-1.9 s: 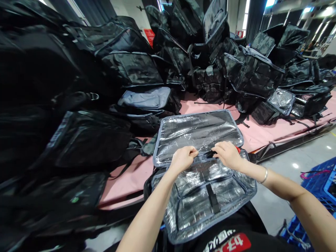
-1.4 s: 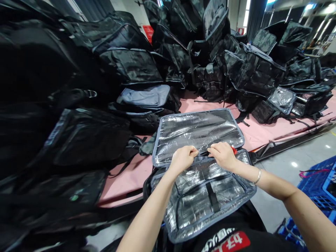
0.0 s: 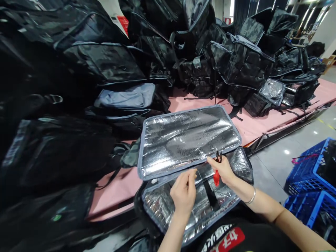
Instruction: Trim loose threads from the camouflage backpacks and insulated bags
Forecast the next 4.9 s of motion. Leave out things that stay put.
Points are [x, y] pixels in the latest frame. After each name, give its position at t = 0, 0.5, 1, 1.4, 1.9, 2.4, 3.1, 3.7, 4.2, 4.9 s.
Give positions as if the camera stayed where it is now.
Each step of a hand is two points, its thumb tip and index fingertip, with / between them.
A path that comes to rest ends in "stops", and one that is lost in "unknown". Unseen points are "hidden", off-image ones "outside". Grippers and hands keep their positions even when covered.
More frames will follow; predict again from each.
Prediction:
camouflage backpack with foil and grey linings: [193, 172] [193, 172] [193, 171] [193, 171] [194, 171] [194, 172] [201, 173] [202, 170] [206, 168] [207, 169]
red-handled thread snips: [217, 170] [218, 168] [219, 170] [220, 169] [224, 170] [217, 172] [220, 163] [219, 155] [218, 166] [195, 189]
left hand: [193, 172]/[195, 171] [198, 164]/[197, 174] [199, 168]/[199, 177] [199, 168]/[199, 177] [199, 168]/[199, 178] [199, 169]/[200, 179] [198, 171]/[200, 180] [148, 182]/[141, 175] [165, 171]/[160, 175] [173, 186]/[177, 182]
right hand: [208, 159]/[211, 166] [209, 167]/[210, 165] [215, 173]/[216, 169] [217, 171]/[218, 167] [221, 171]/[220, 169] [213, 174]/[213, 172] [219, 164]/[217, 159] [226, 155]/[218, 153] [211, 168]/[210, 170] [182, 183]/[194, 190]

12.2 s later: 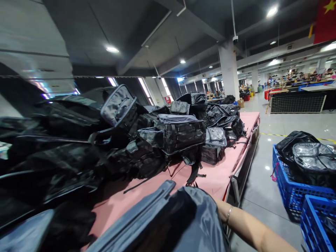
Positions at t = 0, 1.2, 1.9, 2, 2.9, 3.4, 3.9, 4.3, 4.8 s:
red-handled thread snips: hidden hidden [178, 196] [178, 193] [142, 200] [139, 219] [142, 218] outside outside

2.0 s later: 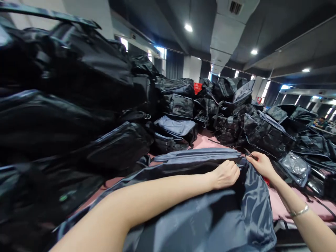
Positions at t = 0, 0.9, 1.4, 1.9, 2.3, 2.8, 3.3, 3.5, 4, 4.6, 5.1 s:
camouflage backpack with foil and grey linings: [194, 204] [191, 200] [188, 199] [194, 198] [189, 201] [189, 202] [188, 204] stops
red-handled thread snips: [260, 172] [244, 154] [237, 161] [240, 162] [222, 155] [218, 155] [214, 156] [213, 156] [212, 155] [240, 155] [225, 157]
left hand: [238, 172]/[235, 172] [149, 157]/[150, 161] [152, 155]/[154, 157] [203, 154]/[204, 157] [204, 158]/[203, 161] [205, 158]/[204, 161] [204, 160]/[203, 164] [204, 162]/[202, 165] [203, 162]/[198, 165] [205, 162]/[203, 166] [205, 163]/[203, 166]
right hand: [246, 156]/[251, 162] [236, 154]/[236, 152] [220, 153]/[224, 157] [221, 156]/[225, 158] [222, 157]/[220, 152] [219, 156]/[215, 154] [216, 157]/[213, 154] [216, 158]/[213, 154] [214, 158]/[211, 155] [218, 158]/[216, 157] [218, 158]/[215, 158]

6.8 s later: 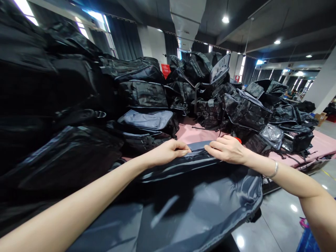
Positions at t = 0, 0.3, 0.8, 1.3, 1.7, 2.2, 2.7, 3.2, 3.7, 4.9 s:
camouflage backpack with foil and grey linings: [181, 200] [183, 200] [187, 196] [188, 195] [192, 193] [191, 192] [192, 192] [189, 196] stops
red-handled thread snips: [235, 141] [211, 153] [209, 147] [211, 144] [210, 146] [210, 144] [210, 146] [205, 148] [208, 150] [214, 150]
left hand: [190, 153]/[189, 157] [191, 154]/[189, 158] [193, 154]/[195, 153] [201, 151]/[197, 151] [199, 152]/[196, 154] [202, 151]/[198, 152] [201, 150]/[197, 152] [201, 149]/[196, 155] [203, 153]/[197, 158] [200, 158]/[201, 157]
right hand: [212, 150]/[208, 150] [212, 156]/[206, 152] [213, 146]/[209, 143] [214, 145]/[210, 142] [214, 146]/[209, 143] [215, 144]/[209, 142] [214, 145]/[210, 143] [210, 144]/[205, 144] [211, 152]/[206, 150] [217, 150]/[213, 147]

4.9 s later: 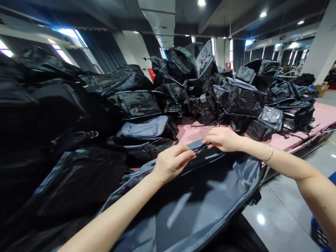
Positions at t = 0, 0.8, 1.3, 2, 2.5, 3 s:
camouflage backpack with foil and grey linings: [186, 196] [169, 212] [163, 221] [189, 177] stops
red-handled thread snips: [204, 146] hidden hidden [230, 188] [226, 197] [228, 200]
left hand: [191, 157]/[193, 156] [193, 164]/[199, 155] [169, 175]/[174, 161] [181, 190]/[185, 188] [193, 208]/[194, 206] [208, 207]/[209, 206]

